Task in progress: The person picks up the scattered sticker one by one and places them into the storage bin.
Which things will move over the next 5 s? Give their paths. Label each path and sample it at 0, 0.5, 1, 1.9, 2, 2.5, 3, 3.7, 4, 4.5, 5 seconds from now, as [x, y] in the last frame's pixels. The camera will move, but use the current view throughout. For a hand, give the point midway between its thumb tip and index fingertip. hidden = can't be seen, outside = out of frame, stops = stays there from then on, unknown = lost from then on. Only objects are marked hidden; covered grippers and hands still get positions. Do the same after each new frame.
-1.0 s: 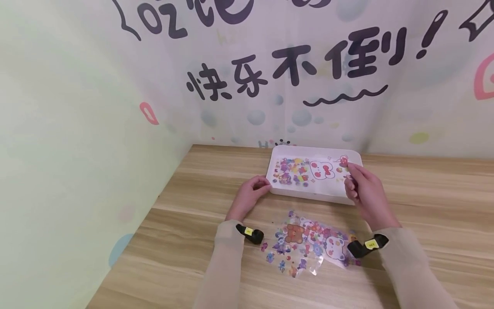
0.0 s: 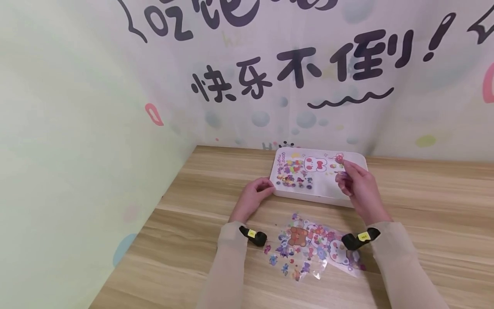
clear sticker sheet with white cat and red bow: [311, 165] [311, 162] [310, 166] [308, 173] stops
right hand: [341, 162] [339, 161] [337, 163] [327, 168] [326, 169] [327, 170] [328, 171] stops

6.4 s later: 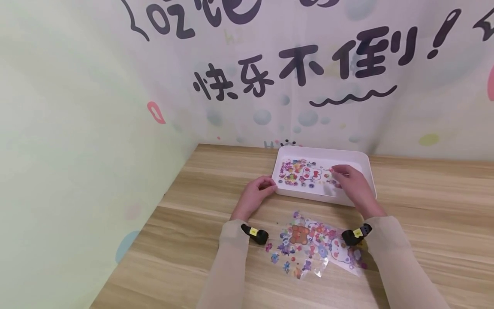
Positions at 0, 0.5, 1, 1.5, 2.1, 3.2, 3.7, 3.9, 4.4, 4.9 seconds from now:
right hand: [332, 170] [327, 169] [323, 172] [328, 186] [329, 207] [342, 248] [347, 251] [346, 249] [348, 238] [347, 235]

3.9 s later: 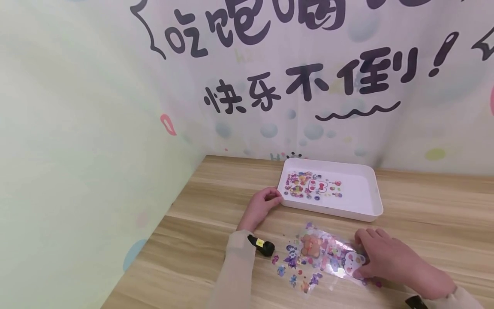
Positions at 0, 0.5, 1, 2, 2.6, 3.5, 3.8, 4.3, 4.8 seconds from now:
clear sticker sheet with brown and white bears: [339, 256] [339, 254] [335, 253] [330, 250] [331, 255] [328, 251] [330, 248] [339, 239] [348, 231]
right hand: [353, 261] [355, 250] [354, 246] [350, 245] [354, 246] [355, 241] [355, 232] [360, 217] [370, 208]

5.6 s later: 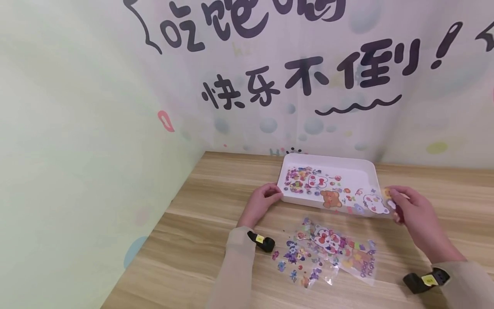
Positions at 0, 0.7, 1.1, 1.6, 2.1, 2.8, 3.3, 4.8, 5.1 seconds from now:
clear sticker sheet with brown and white bears: [358, 202] [345, 185] [343, 180] [341, 177] [335, 173] [332, 175] [329, 177] [321, 181] [319, 181]
right hand: [387, 191] [373, 178] [373, 173] [369, 171] [367, 167] [362, 167] [360, 168] [347, 174] [347, 174]

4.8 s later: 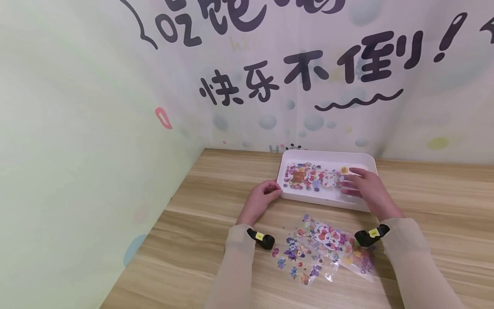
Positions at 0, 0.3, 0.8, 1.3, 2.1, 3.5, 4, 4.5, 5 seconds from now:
clear sticker sheet with brown and white bears: [320, 178] [319, 178] [319, 178] [317, 178] [315, 179] [314, 179] [309, 173] stops
left hand: [281, 190] [280, 190] [280, 190] [280, 190] [280, 190] [280, 189] [280, 189] [273, 183] [276, 190]
right hand: [347, 170] [347, 170] [345, 176] [342, 179] [343, 175] [342, 174] [347, 169] [354, 179] [358, 207]

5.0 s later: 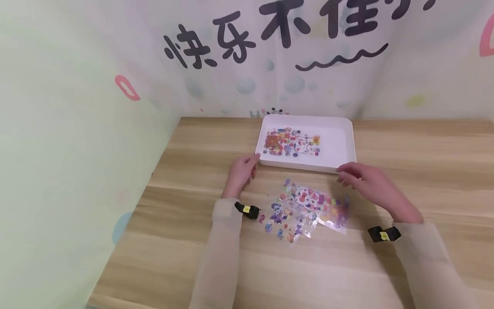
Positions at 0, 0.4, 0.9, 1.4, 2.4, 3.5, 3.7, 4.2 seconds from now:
clear sticker sheet with white bunny and yellow moon: [316, 204] [316, 204] [317, 204] [318, 204] [322, 194] [343, 186] [349, 184] [359, 166]
right hand: [337, 175] [335, 190] [339, 210] [338, 208] [339, 190] [364, 165] [371, 163] [390, 155]

